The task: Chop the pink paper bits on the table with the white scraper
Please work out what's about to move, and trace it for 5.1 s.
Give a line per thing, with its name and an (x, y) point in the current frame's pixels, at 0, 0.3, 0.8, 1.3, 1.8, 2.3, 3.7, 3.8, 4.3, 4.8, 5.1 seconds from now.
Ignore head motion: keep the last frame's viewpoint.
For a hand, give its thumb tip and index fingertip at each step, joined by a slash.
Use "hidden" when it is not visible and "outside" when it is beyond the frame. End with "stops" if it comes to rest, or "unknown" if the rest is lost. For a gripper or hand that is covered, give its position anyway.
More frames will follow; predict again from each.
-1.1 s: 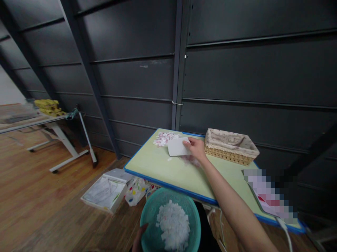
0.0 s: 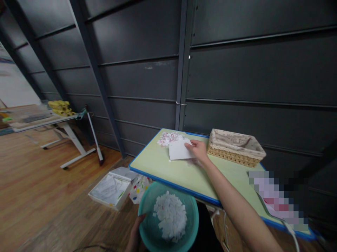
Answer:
white scraper: (180, 149) (177, 154) (179, 146) (182, 144) (180, 150) (179, 156) (188, 141) (187, 141) (181, 142) stops
left hand: (148, 215)/(152, 211) (145, 209)/(149, 204) (146, 206)/(148, 206) (146, 207)/(151, 204) (146, 207)/(150, 206) (147, 207)/(151, 203) (147, 207)/(150, 203) (147, 207)/(149, 204) (147, 208)/(152, 205) unknown
right hand: (185, 144)/(184, 145) (182, 149)/(182, 151) (186, 142)/(185, 143) (188, 142)/(186, 141) (187, 145)/(185, 145) (183, 149)/(184, 151) (193, 139)/(193, 138) (193, 140)/(192, 138) (187, 141)/(185, 139) stops

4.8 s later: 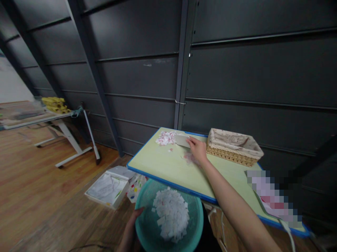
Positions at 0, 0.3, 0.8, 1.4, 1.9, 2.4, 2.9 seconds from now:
white scraper: (182, 141) (181, 141) (186, 143) (175, 145) (175, 147) (174, 153) (173, 151)
right hand: (187, 140)/(186, 138) (186, 141)/(185, 139) (191, 140)/(190, 140) (181, 143)/(180, 148) (182, 144)/(181, 147) (179, 148)/(180, 151) (181, 146)/(179, 146)

